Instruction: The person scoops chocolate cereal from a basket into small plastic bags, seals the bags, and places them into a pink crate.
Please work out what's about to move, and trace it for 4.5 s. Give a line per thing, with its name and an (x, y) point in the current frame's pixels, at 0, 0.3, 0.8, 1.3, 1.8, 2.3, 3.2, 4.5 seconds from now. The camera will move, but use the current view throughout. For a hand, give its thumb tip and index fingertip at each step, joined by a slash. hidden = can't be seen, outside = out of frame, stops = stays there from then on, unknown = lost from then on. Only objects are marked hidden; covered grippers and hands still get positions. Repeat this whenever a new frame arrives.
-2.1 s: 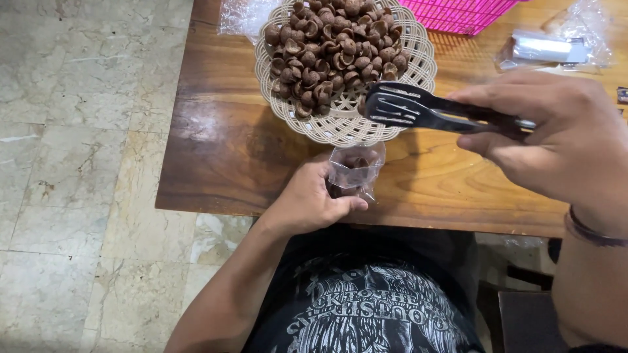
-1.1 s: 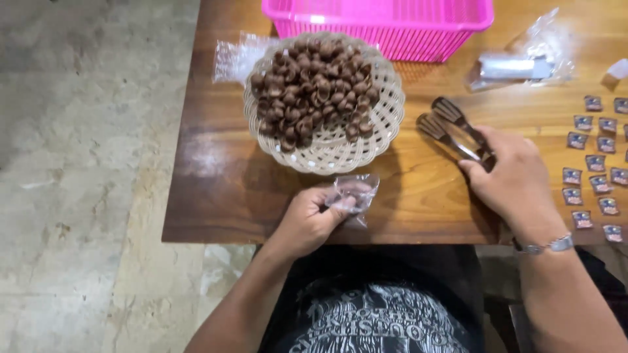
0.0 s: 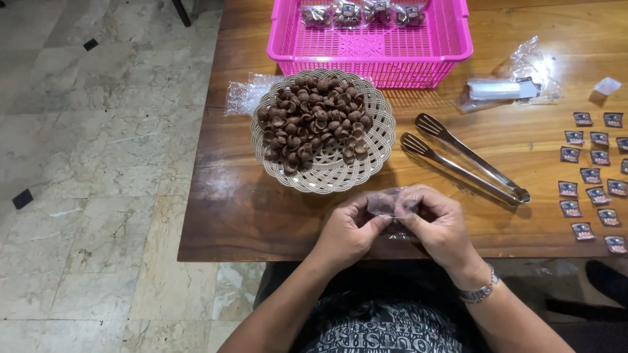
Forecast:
small clear plastic bag of cereal: (394, 213) (396, 214) (396, 219) (401, 225) (397, 220) (403, 225) (405, 216) (407, 214)
left hand: (395, 215)/(397, 200) (402, 228)/(400, 194) (404, 216)/(402, 203) (404, 200)/(402, 201) (398, 196)/(396, 198) (402, 203)/(401, 205) (413, 219)/(404, 182) (404, 210)/(403, 198)
right hand: (395, 208)/(401, 211) (405, 204)/(400, 200) (403, 214)/(401, 204) (411, 212)/(405, 213) (404, 227)/(416, 208) (406, 220)/(413, 224) (418, 212)/(422, 206) (398, 215)/(406, 206)

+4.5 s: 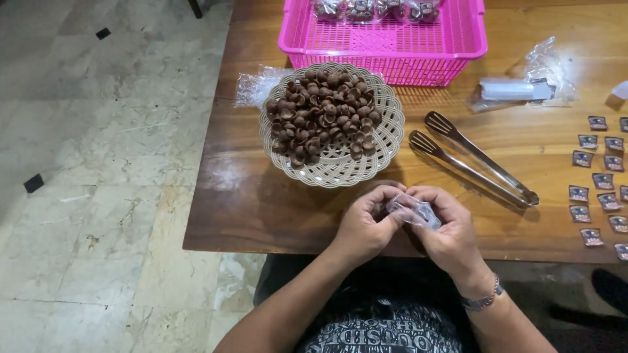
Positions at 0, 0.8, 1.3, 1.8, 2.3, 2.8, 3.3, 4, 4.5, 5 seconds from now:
small clear plastic bag of cereal: (412, 213) (417, 230) (425, 229) (420, 225) (425, 230) (413, 222) (405, 228) (396, 229) (393, 234) (401, 224)
left hand: (409, 208)/(409, 197) (399, 231)/(410, 227) (407, 221)/(423, 215) (410, 235)/(427, 201) (422, 225)/(412, 222) (429, 240)/(409, 204) (420, 219)/(404, 198) (426, 198)/(408, 189) (430, 198)/(407, 189) (456, 181)/(447, 162)
right hand: (403, 213)/(411, 205) (407, 231)/(404, 223) (400, 227)/(404, 220) (396, 228)/(413, 229) (397, 227)/(416, 233) (394, 228)/(405, 224) (395, 226)/(401, 228) (405, 228)/(392, 213) (410, 222)/(393, 218) (410, 218)/(400, 207)

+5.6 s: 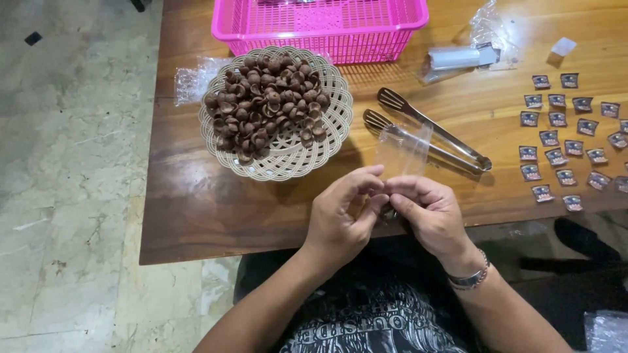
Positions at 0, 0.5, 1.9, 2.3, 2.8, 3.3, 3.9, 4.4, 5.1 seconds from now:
small clear plastic bag of cereal: (394, 186) (389, 185) (386, 203) (382, 207) (379, 205) (378, 207) (379, 203) (382, 205) (385, 207)
left hand: (389, 197)/(384, 183) (382, 169)/(392, 155) (374, 177)/(373, 141) (374, 169)/(377, 150) (368, 169)/(371, 144) (365, 166)/(370, 149) (376, 175)/(368, 144) (371, 176)/(368, 143) (374, 180)/(377, 145)
right hand: (393, 195)/(385, 179) (399, 174)/(387, 170) (395, 174)/(390, 159) (396, 182)/(395, 173) (388, 182)/(385, 186) (388, 182)/(382, 180) (390, 182)/(385, 173) (399, 191)/(398, 150) (393, 181)/(389, 161)

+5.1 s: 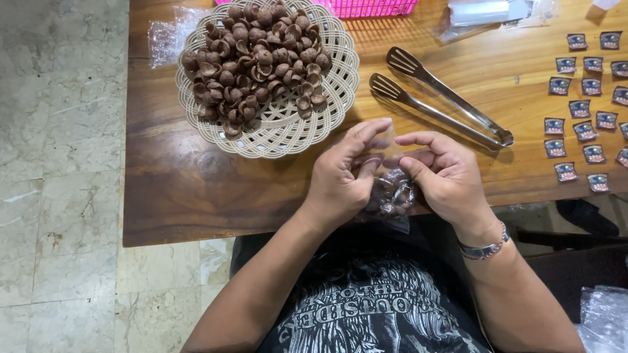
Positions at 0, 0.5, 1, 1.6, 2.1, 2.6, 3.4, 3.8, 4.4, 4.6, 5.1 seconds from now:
small clear plastic bag of cereal: (391, 188) (394, 186) (401, 185) (393, 177) (388, 182) (385, 184) (373, 181) (381, 186) (388, 186) stops
left hand: (380, 157)/(386, 117) (388, 157)/(389, 144) (388, 173)/(399, 165) (383, 156)/(386, 145) (380, 154)/(383, 148) (381, 157)/(379, 153) (374, 196)/(383, 166) (370, 200)/(378, 183) (377, 195)/(381, 183) (380, 195)/(383, 184) (376, 199)/(383, 181)
right hand: (402, 158)/(398, 135) (401, 151)/(398, 140) (406, 149)/(404, 156) (404, 164)/(411, 126) (398, 162)/(400, 138) (394, 163)/(400, 153) (385, 179)/(386, 186) (397, 184)/(391, 184) (615, 196)/outside (604, 191)/(611, 183) (597, 180)/(602, 181)

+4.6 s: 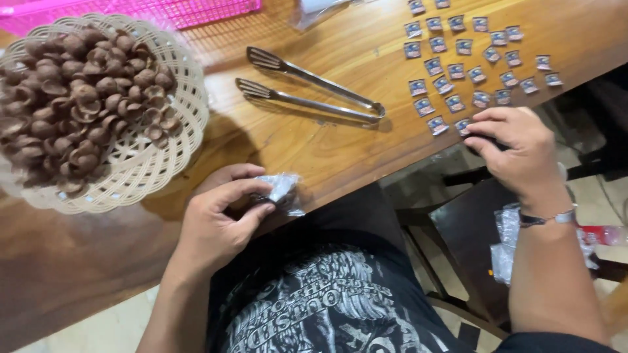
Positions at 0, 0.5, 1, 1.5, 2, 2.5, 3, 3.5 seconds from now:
small clear plastic bag of cereal: (279, 192) (275, 193) (274, 196) (267, 193) (265, 192) (270, 199) (267, 200) outside
small printed sticker label: (463, 127) (463, 124) (386, 154) (265, 201) (264, 201) (267, 204) (268, 205) outside
left hand: (272, 203)/(269, 192) (269, 209)/(268, 189) (269, 210)/(265, 189) (265, 209)/(263, 186) (260, 196)/(262, 183) (261, 199)/(262, 184) (260, 201)/(263, 191) (268, 217)/(264, 171)
right hand: (467, 136)/(470, 128) (464, 126)/(468, 126) (422, 139)/(409, 158) (261, 209)/(264, 209) (264, 217)/(256, 213) (285, 204)/(288, 171) (278, 189)/(279, 187) outside

